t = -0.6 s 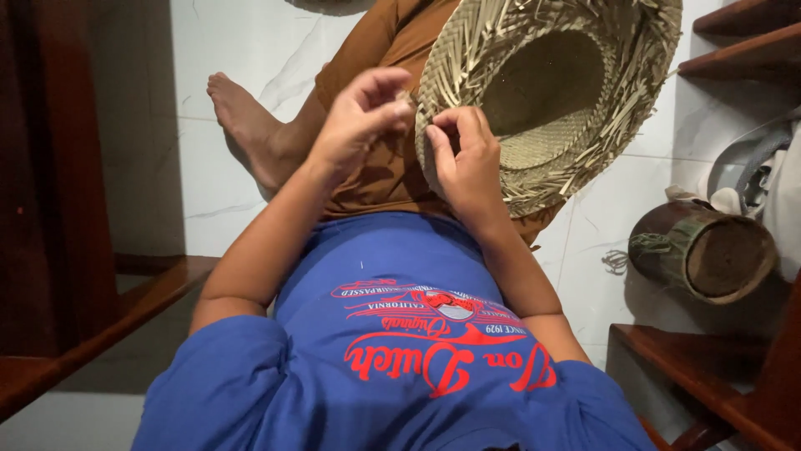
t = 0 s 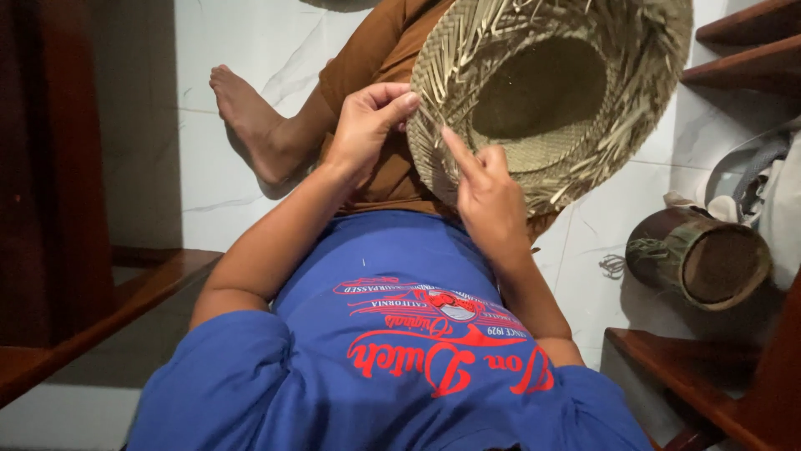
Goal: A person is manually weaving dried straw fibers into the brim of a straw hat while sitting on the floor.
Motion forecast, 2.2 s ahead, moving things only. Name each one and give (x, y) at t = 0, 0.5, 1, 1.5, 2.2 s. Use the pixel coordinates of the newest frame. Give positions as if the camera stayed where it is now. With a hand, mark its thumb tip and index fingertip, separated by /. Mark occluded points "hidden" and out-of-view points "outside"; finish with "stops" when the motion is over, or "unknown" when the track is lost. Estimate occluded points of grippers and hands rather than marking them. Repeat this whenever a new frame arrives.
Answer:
left hand: (419, 98)/(417, 93) (423, 115)/(420, 114) (418, 109)/(418, 102) (421, 119)/(422, 109) (423, 131)/(425, 106)
right hand: (470, 174)/(445, 136) (471, 155)/(455, 136) (453, 160)/(436, 141) (454, 159)/(441, 135) (444, 154)/(432, 135)

